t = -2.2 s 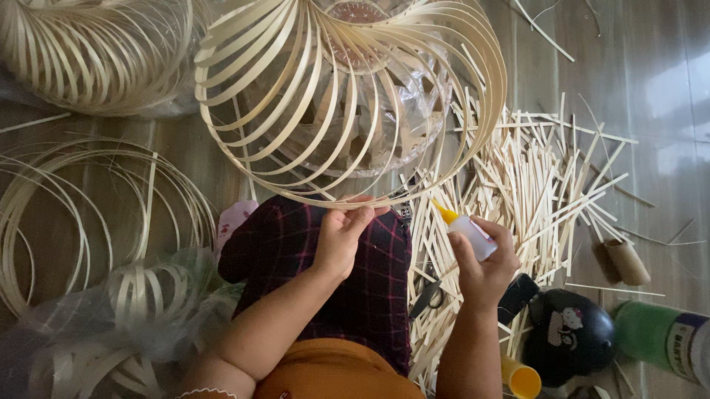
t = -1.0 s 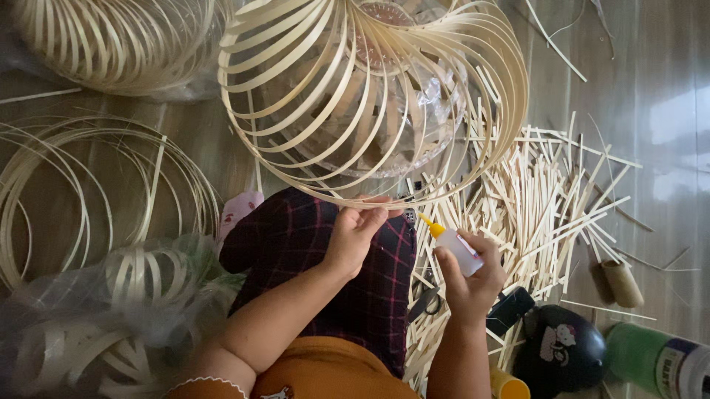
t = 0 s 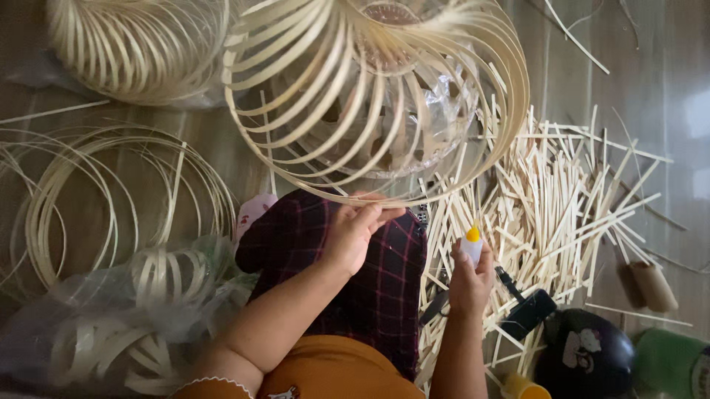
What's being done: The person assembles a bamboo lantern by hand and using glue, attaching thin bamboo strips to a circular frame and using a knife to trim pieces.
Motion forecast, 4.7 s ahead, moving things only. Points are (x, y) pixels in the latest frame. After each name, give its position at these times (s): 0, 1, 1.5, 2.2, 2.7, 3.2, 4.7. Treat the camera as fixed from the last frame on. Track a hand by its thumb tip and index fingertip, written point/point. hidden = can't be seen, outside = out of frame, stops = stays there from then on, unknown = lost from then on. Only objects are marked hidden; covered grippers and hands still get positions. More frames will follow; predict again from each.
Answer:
open spiral bamboo lantern frame: (377, 91) (385, 77) (388, 81) (415, 71) (413, 80) (355, 72) (385, 88)
glue bottle with yellow nozzle: (472, 247) (434, 266) (429, 268) stops
left hand: (378, 206)/(388, 199) (387, 196)/(399, 195) (390, 199)/(405, 198) (295, 167)/(299, 140) (325, 173)/(335, 160) (348, 202)/(353, 192) (326, 195)/(342, 193)
right hand: (460, 252)/(469, 241) (422, 256)/(436, 245) (448, 261)/(463, 260) (508, 166)/(491, 163) (537, 158)/(520, 149) (432, 197)/(424, 174) (434, 198)/(447, 176)

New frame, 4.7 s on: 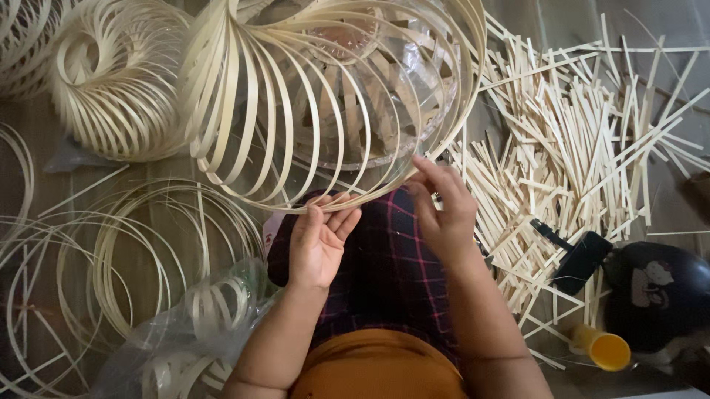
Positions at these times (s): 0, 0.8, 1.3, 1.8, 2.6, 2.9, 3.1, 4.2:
open spiral bamboo lantern frame: (333, 86) (330, 94) (343, 90) (338, 80) (297, 89) (292, 89) (293, 91) (298, 88)
knife with long wooden handle: hidden hidden hidden (481, 280) (461, 241) (481, 237) (477, 227) (467, 211)
left hand: (311, 207)/(328, 200) (314, 210)/(329, 205) (299, 210)/(317, 201) (315, 209)/(317, 191) (323, 202)/(328, 188) (329, 204)/(335, 191) (332, 205)/(335, 193) (337, 208)/(339, 196)
right hand: (415, 184)/(419, 159) (432, 155)/(423, 148) (499, 214)/(501, 217) (462, 288)/(487, 281) (447, 240)/(429, 217) (434, 219)/(409, 204) (435, 213)/(406, 200) (398, 214)/(423, 208)

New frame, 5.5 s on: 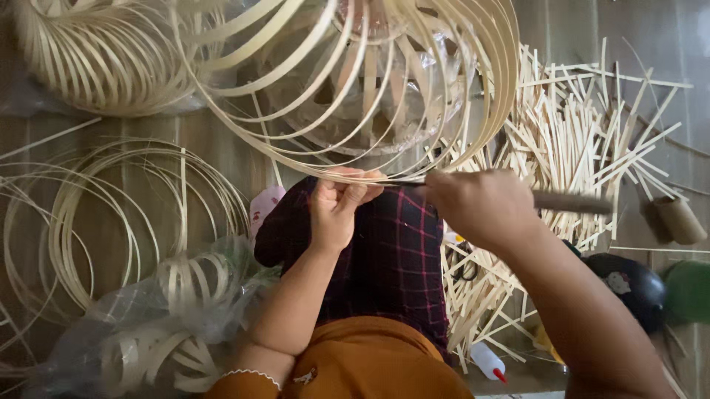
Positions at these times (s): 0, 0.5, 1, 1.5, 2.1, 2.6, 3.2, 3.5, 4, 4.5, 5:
open spiral bamboo lantern frame: (346, 58) (353, 60) (352, 63) (352, 62) (346, 57) (355, 53) (357, 52) (356, 54) (365, 52) (385, 52) (398, 58)
knife with long wooden handle: (497, 194) (507, 213) (509, 211) (498, 206) (473, 209) (496, 181) (454, 187) (447, 187) (465, 188) (419, 286) (462, 257)
left hand: (361, 186)/(361, 175) (356, 181)/(356, 173) (363, 186)/(363, 174) (368, 187)/(368, 178) (362, 185)/(362, 176) (354, 174)/(352, 166) (360, 179)/(356, 170) (358, 179)/(358, 171) (358, 182)/(368, 169) (352, 176)/(363, 167) (342, 170)/(354, 161)
right hand: (419, 202)/(444, 198) (463, 201)/(462, 200) (423, 198)/(444, 203) (417, 197)/(442, 203) (405, 193)/(429, 203) (462, 173)/(473, 174) (414, 185)/(419, 168) (426, 190)/(419, 168) (440, 181)/(446, 162) (417, 266)/(403, 254) (444, 249)/(440, 229)

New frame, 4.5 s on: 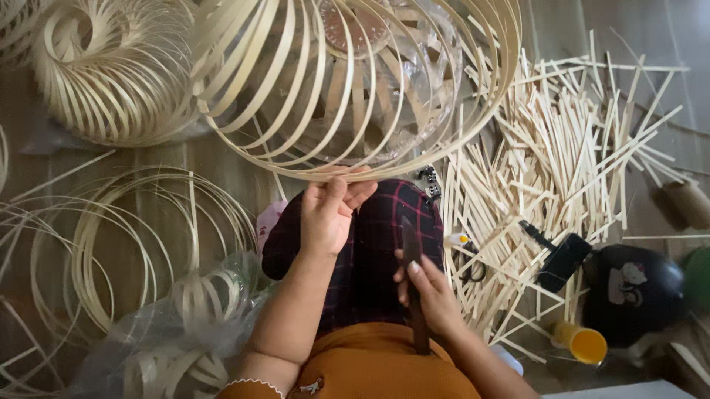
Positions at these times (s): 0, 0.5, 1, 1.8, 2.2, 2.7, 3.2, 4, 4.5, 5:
open spiral bamboo lantern frame: (355, 58) (367, 62) (351, 68) (335, 78) (333, 74) (345, 67) (352, 73) (339, 79) stops
knife with long wooden handle: (416, 285) (452, 251) (476, 225) (485, 205) (479, 207) (474, 202) (493, 193) (435, 194) (429, 193) (430, 192)
left hand: (336, 180)/(347, 170) (324, 175)/(336, 166) (351, 184)/(358, 176) (359, 193)/(367, 186) (357, 192)/(364, 184) (360, 193)/(366, 185) (364, 192)/(374, 183) (354, 191)/(363, 181) stops
right hand: (412, 265)/(398, 254) (434, 244)/(429, 225) (436, 211)/(423, 197) (412, 203)/(438, 204) (404, 201)/(429, 202) (396, 200)/(423, 199) (417, 203)/(436, 201) (403, 192)/(394, 174) (403, 195)/(394, 177) (406, 190)/(396, 175)

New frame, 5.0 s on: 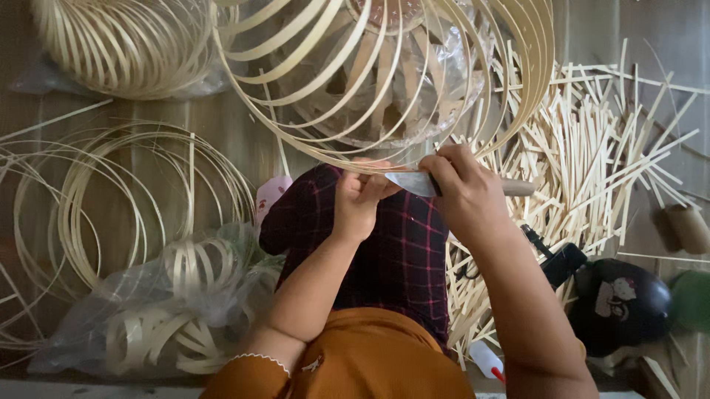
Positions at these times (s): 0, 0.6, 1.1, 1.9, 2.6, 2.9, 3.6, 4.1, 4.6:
open spiral bamboo lantern frame: (382, 51) (397, 51) (407, 51) (396, 39) (398, 46) (394, 46) (396, 46) (401, 67) (424, 72)
glue bottle with yellow nozzle: (463, 235) (463, 235) (463, 235) (457, 237) (486, 225) (465, 214) (471, 210) (520, 186) (551, 187)
knife with long wooden handle: (459, 185) (544, 229) (470, 288) hidden hidden hidden hidden hidden hidden
left hand: (382, 172)/(388, 163) (381, 172)/(391, 161) (373, 173)/(382, 164) (386, 171)/(392, 160) (392, 168)/(399, 161) (390, 169)/(398, 162) (392, 169)/(397, 162) (389, 203)/(394, 194) (424, 59)/(424, 49)
right hand: (434, 181)/(427, 164) (540, 205)/(544, 195) (457, 281)/(475, 281) (451, 224)/(469, 215) (484, 229)/(505, 204) (468, 217)/(491, 192) (476, 212)/(490, 193) (521, 190)/(508, 173) (541, 189)/(529, 173)

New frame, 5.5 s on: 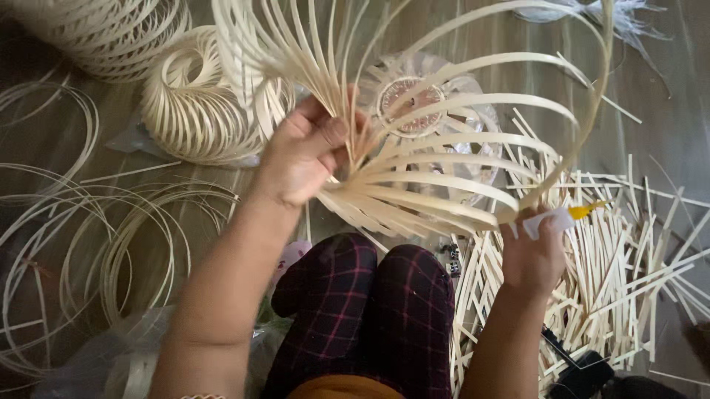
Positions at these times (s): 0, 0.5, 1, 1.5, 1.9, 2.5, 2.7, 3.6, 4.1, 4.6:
open spiral bamboo lantern frame: (413, 100) (362, 101) (371, 120) (363, 120) (361, 123) (364, 122) (367, 120) (369, 140) (373, 133) (360, 129)
glue bottle with yellow nozzle: (550, 221) (521, 213) (446, 238) (420, 219) (413, 215) (418, 216) (462, 227) (457, 291) stops
small black binder clip: hidden hidden hidden hidden hidden hidden hidden hidden (451, 283) (496, 240)
left hand: (342, 123)/(350, 100) (362, 165)/(361, 144) (379, 172)/(373, 159) (376, 170)/(370, 157) (377, 172)/(371, 158) (379, 171)/(374, 159) (379, 170)/(374, 156) (342, 177)/(335, 153) (356, 186)/(348, 162) (365, 189)/(360, 172)
right hand: (554, 222)/(543, 205) (514, 217)/(514, 199) (435, 249)/(454, 223) (416, 236)/(440, 205) (416, 232)/(436, 205) (421, 229)/(441, 207) (462, 242)/(475, 224) (450, 297)/(458, 288) (450, 284)/(452, 280) (497, 246)/(501, 245)

